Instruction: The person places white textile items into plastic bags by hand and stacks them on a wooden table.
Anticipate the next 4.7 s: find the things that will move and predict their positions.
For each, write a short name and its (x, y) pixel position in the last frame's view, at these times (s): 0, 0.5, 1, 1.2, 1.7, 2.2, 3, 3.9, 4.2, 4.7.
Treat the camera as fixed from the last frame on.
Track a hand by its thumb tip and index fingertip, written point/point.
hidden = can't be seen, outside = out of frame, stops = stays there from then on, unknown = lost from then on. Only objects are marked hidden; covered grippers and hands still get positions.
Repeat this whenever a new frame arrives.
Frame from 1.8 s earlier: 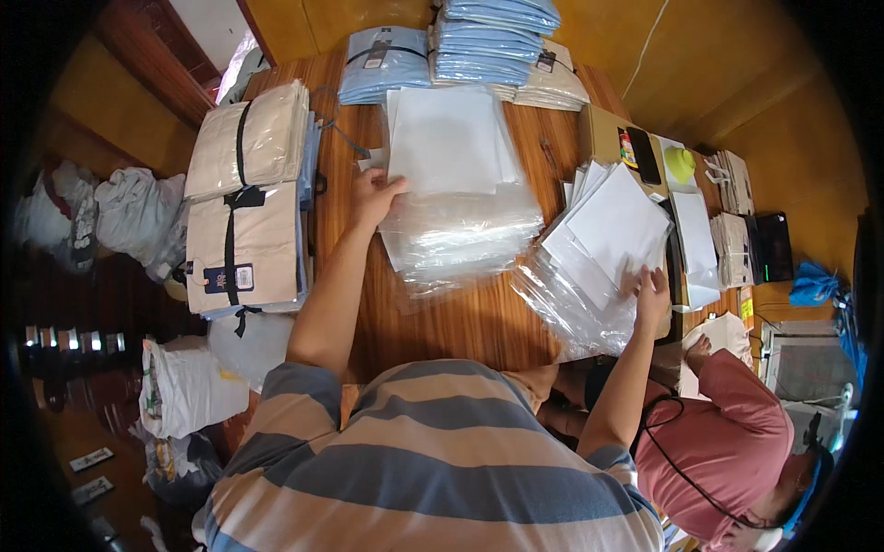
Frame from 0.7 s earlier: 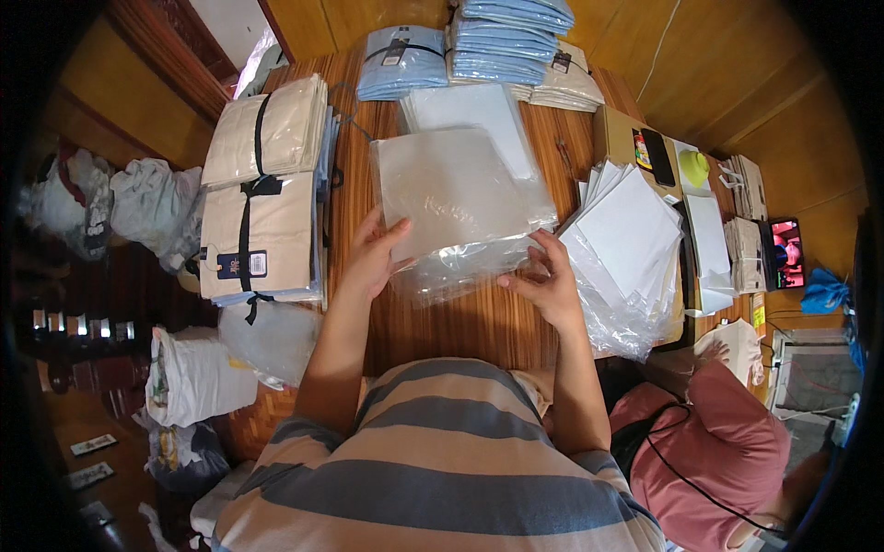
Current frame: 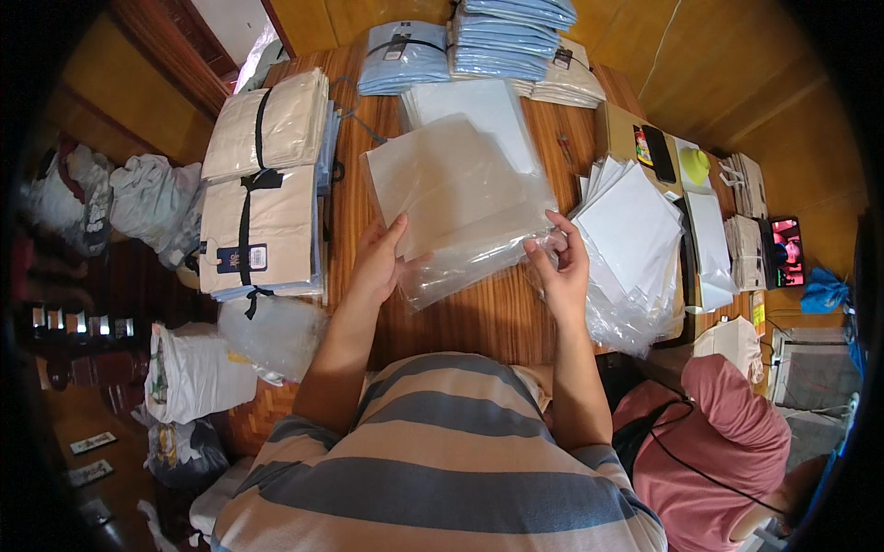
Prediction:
clear bag with white sheet: (456, 204) (455, 208) (446, 213) (452, 214) (516, 238) (623, 229) (631, 244) hidden hidden hidden
clear bag with white sheet: hidden hidden hidden hidden (461, 244) (471, 247) (466, 237) (625, 242) (617, 242) (638, 253)
clear bag with white sheet: hidden hidden hidden hidden hidden hidden hidden (478, 153) (457, 163) (429, 163)
left hand: (403, 216)/(405, 209) (403, 215)/(405, 206) (409, 225)/(409, 208) (412, 225)/(411, 206) (429, 238)/(433, 231) (420, 239)/(430, 218) (408, 235)/(402, 200) (432, 169)/(415, 161) (410, 187)/(399, 181) (400, 195)/(393, 173)
right hand: (522, 251)/(547, 215) (527, 242)/(531, 235) (538, 236)/(538, 238) (551, 227)/(547, 226) (567, 257)/(568, 250) (661, 260)/(663, 255) (530, 258)/(593, 218) (655, 253)/(658, 254) (657, 272)/(675, 274) (536, 260)/(560, 230)

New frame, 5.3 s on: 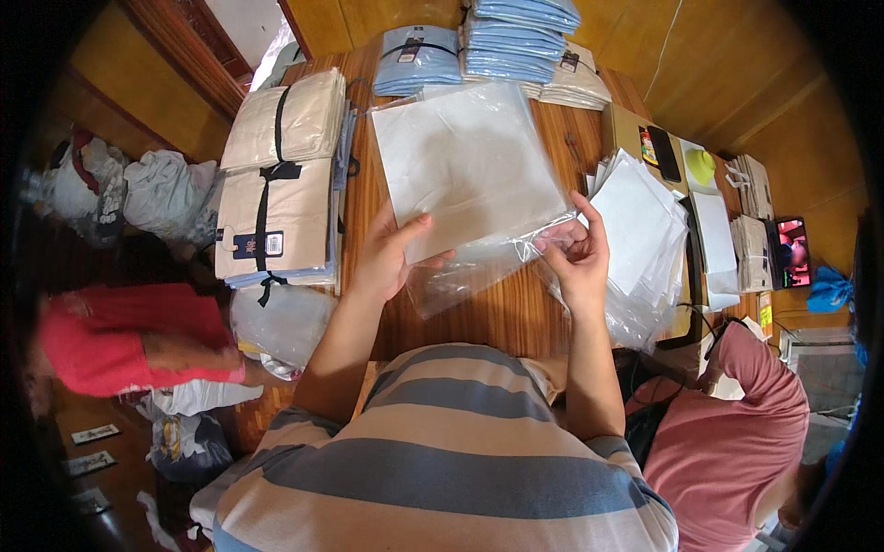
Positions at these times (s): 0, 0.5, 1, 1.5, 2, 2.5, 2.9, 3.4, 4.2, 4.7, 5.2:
clear bag with white sheet: (467, 186) (547, 214) (626, 236) (642, 216) (642, 216) (642, 216) (642, 216) hidden hidden hidden hidden
clear bag with white sheet: hidden hidden (459, 150) (473, 195) (479, 208) (477, 204) (554, 214) (614, 238) (629, 233) stops
clear bag with white sheet: hidden hidden hidden hidden hidden hidden (460, 213) (451, 175) (465, 194) (467, 189) (501, 200)
left hand: (428, 215)/(428, 194) (465, 214)/(466, 198) (428, 162)/(414, 160) (408, 220)/(416, 214) (438, 230)/(438, 211) (449, 232)/(440, 198) (443, 240)/(439, 213) (399, 202)/(400, 188) (419, 209)/(416, 194) (421, 204)/(419, 194) (462, 225)/(456, 200)
right hand: (540, 243)/(570, 196) (598, 245)/(598, 241) (664, 261)/(660, 267) (550, 247)/(591, 200) (572, 219)/(580, 209) (581, 224)/(582, 213) (610, 228)/(613, 228) (620, 244)/(644, 208) (536, 269)/(537, 234) (547, 245)/(550, 238) (563, 235)/(565, 224)

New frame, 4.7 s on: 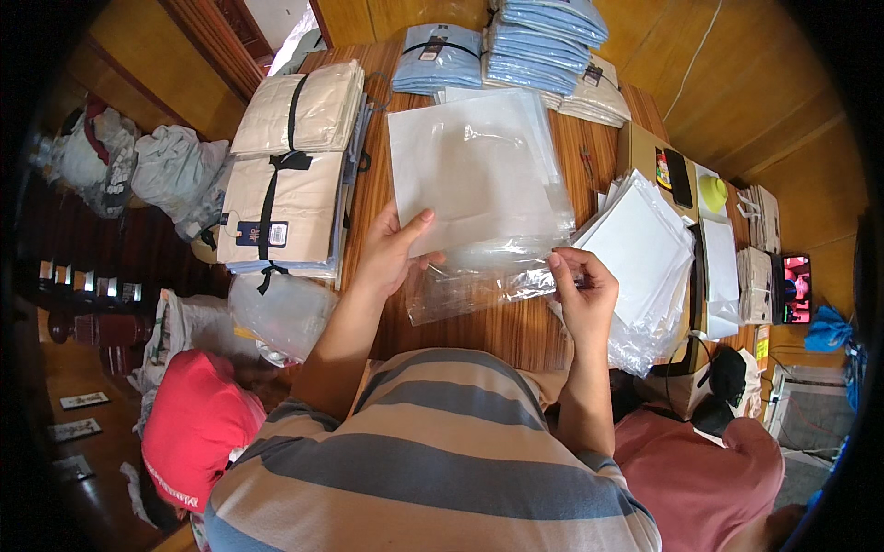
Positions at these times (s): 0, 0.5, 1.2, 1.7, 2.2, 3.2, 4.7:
clear bag with white sheet: (477, 200) (510, 214) (628, 255) (640, 256) (640, 256) hidden hidden
clear bag with white sheet: hidden hidden (477, 153) (475, 197) (480, 215) (630, 253) (639, 255)
clear bag with white sheet: hidden hidden hidden hidden hidden (491, 146) (498, 201)
left hand: (429, 210)/(428, 198) (468, 234)/(465, 208) (443, 166)/(422, 152) (426, 211)/(424, 191) (432, 226)/(434, 208) (458, 188)/(462, 175) (459, 213)/(466, 202)
right hand: (551, 263)/(555, 255) (569, 253)/(571, 242) (651, 291)/(678, 289) (531, 260)/(581, 205) (540, 248)/(554, 221) (659, 276)/(673, 277) (566, 245)/(595, 215)

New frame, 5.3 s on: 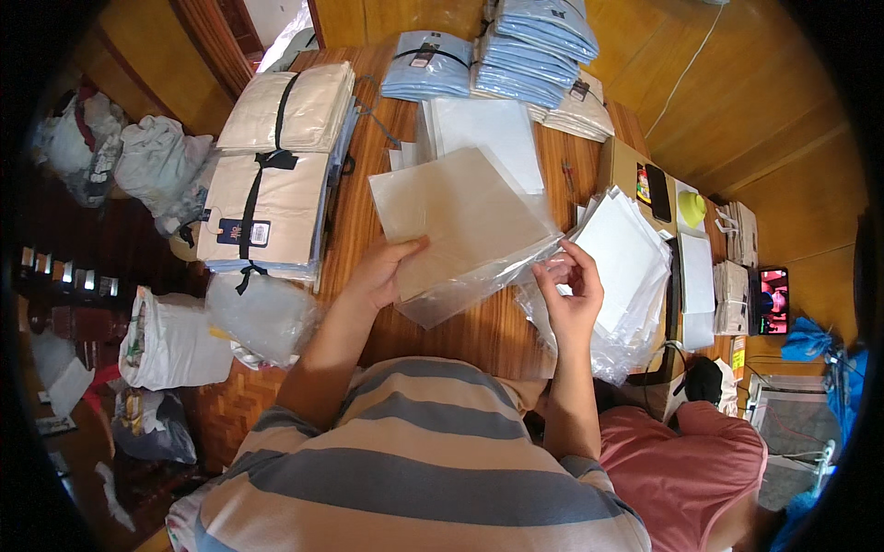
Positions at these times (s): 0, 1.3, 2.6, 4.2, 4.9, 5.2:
clear bag with white sheet: (472, 232) (608, 264) (625, 234) hidden hidden hidden
clear bag with white sheet: hidden (440, 197) (542, 239) (628, 250) hidden hidden
clear bag with white sheet: hidden hidden (458, 153) (495, 186) (599, 270) (611, 272)
left hand: (422, 239)/(431, 226) (394, 220)/(392, 219) (503, 264)/(520, 255) (435, 181)/(418, 132) (410, 166)/(400, 160) (406, 184)/(403, 164)
right hand: (538, 270)/(560, 243) (572, 293)/(589, 276) (604, 284)/(617, 267) (590, 244)/(595, 230) (631, 294)/(653, 287) (557, 269)/(596, 229)

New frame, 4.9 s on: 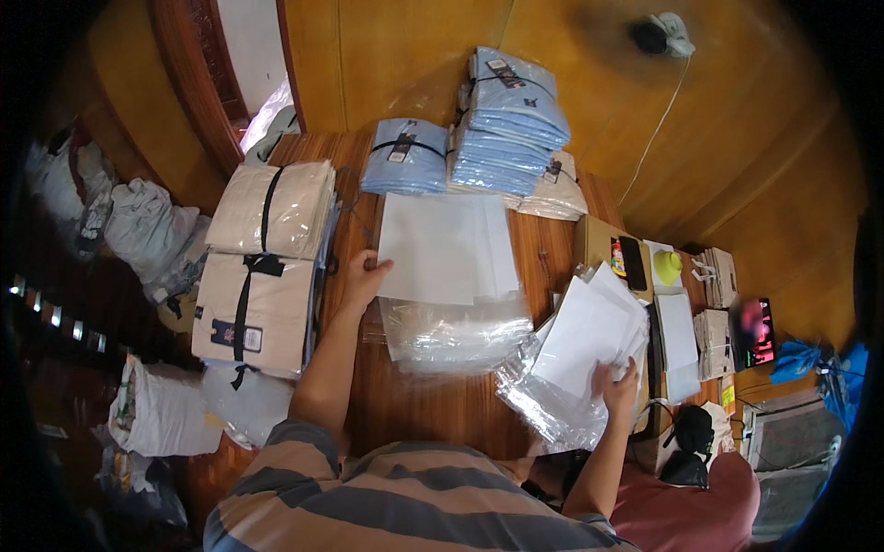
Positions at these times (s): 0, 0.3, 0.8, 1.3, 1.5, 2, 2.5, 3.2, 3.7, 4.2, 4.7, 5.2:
clear bag with white sheet: (431, 269) (447, 284) (450, 313) (450, 325) (453, 322) (557, 301) (580, 346) (589, 364) hidden hidden hidden hidden
clear bag with white sheet: hidden hidden hidden hidden hidden (449, 354) (445, 320) (468, 363) (589, 353) (586, 357) (587, 359) (584, 353)
stack of bagged white sheets: (456, 304) (456, 304) (456, 304) (456, 304) (456, 304) (456, 304) (456, 304) (456, 304) (456, 304) (456, 304) (466, 297) (471, 280)
left hand: (396, 265)/(387, 258) (393, 292)/(390, 270) (395, 307)/(396, 282) (404, 319)/(399, 289) (405, 322)/(397, 293) (412, 331)/(402, 319) (386, 303)/(393, 292) (396, 307)/(403, 299) (444, 311)/(436, 296) (415, 279)/(404, 265) (419, 274)/(403, 265) (435, 275)/(410, 258)
right hand: (612, 371)/(634, 360) (538, 367)/(574, 326) (499, 359)/(538, 319) (517, 339)/(550, 315) (543, 323)/(552, 310) (588, 331)/(590, 331) (587, 360)/(621, 341) (509, 375)/(520, 338) (602, 359)/(606, 356) (601, 373)/(626, 366) (607, 379)/(631, 374) (502, 271)/(522, 264)

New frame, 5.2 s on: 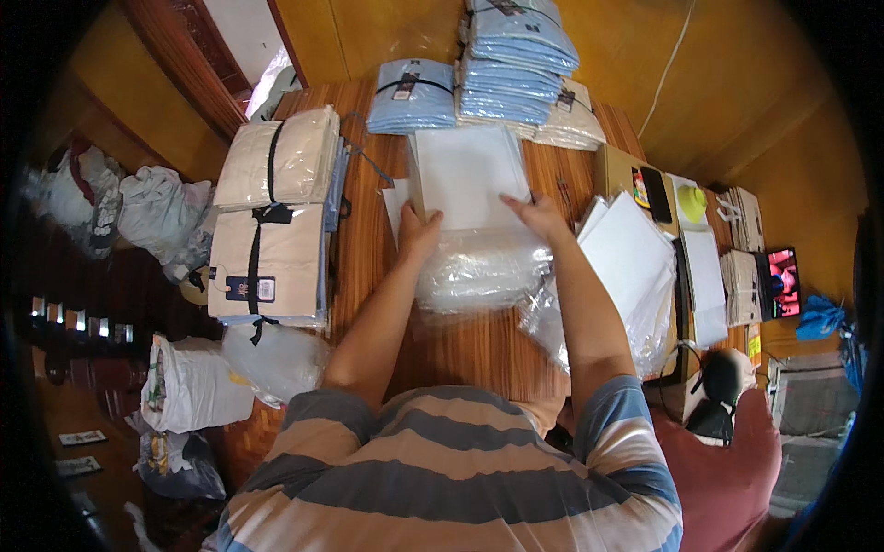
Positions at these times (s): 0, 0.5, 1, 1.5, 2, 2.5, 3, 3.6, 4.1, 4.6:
stack of bagged white sheets: (472, 210) (435, 211) (436, 215) (439, 242) (422, 249) (422, 249) (422, 249) (433, 254) (412, 245) (425, 252)
bunch of empty clear plastic bags: hidden hidden hidden hidden (470, 349) (470, 331) (482, 360) (549, 340) (446, 324) (431, 286)
left hand: (438, 212)/(412, 199) (397, 214)/(380, 197) (397, 217)/(381, 192) (405, 245)/(392, 213) (435, 329)/(462, 311) (397, 356)/(361, 289) (418, 328)/(415, 310) (391, 273)/(365, 273) (358, 267)/(385, 272) (402, 269)/(389, 249)
right hand: (507, 201)/(528, 194) (463, 215)/(485, 212) (472, 210)/(482, 204) (475, 246)/(481, 235) (502, 337)/(488, 298) (514, 363)/(521, 350) (514, 363)/(512, 339) (599, 304)/(600, 278) (392, 302)/(380, 302) (437, 251)/(417, 227)

